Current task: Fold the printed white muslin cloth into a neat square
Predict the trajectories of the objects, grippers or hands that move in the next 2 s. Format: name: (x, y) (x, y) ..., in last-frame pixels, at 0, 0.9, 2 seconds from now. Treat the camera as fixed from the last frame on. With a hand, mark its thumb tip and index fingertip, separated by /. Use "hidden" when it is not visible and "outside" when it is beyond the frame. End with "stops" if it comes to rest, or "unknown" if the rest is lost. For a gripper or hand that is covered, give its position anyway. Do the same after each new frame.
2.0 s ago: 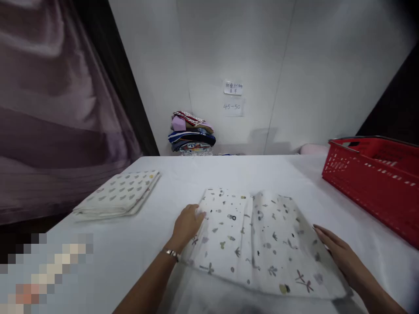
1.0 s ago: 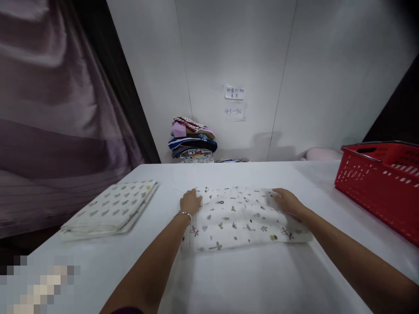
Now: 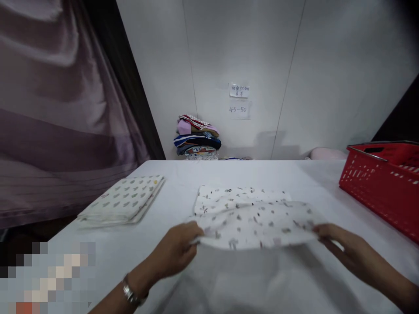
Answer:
white muslin cloth with small plant and animal prints: (252, 222) (259, 234) (260, 241)
left hand: (191, 247)/(204, 243) (202, 220)/(205, 222) (191, 232)/(189, 237)
right hand: (321, 242)/(316, 237) (309, 235)/(307, 239) (313, 245)/(309, 240)

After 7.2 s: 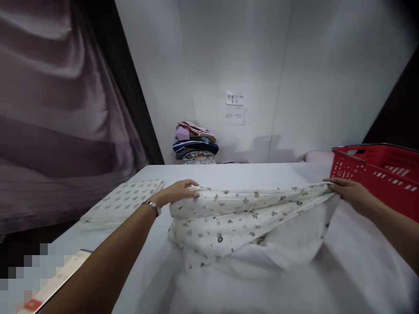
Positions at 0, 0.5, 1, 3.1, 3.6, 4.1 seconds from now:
white muslin cloth with small plant and animal prints: (252, 225) (255, 227) (248, 234) (295, 226) (267, 216) (247, 210)
left hand: (198, 193)/(198, 189) (192, 183)/(188, 185) (235, 185)/(234, 186) (202, 209)/(208, 207) unknown
right hand: (327, 186)/(323, 182) (320, 200)/(316, 198) (257, 197)/(252, 182) unknown

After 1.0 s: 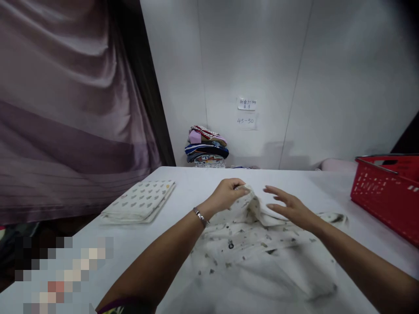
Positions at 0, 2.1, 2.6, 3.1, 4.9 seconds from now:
white muslin cloth with small plant and animal prints: (262, 244) (314, 241) (280, 227) (258, 218) hidden
left hand: (249, 191)/(247, 192) (212, 213)/(218, 212) unknown

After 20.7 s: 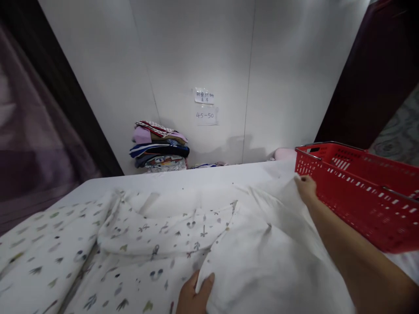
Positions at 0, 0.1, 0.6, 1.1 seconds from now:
white muslin cloth with small plant and animal prints: (190, 249) (191, 250) (181, 285) (182, 287)
left hand: (214, 272)/(214, 269) (215, 270)/(216, 266) (228, 275)/(226, 276) (228, 293)/(226, 302)
right hand: (296, 178)/(296, 179) (304, 164)/(304, 165) (246, 285)/(243, 286) (248, 294)/(238, 289)

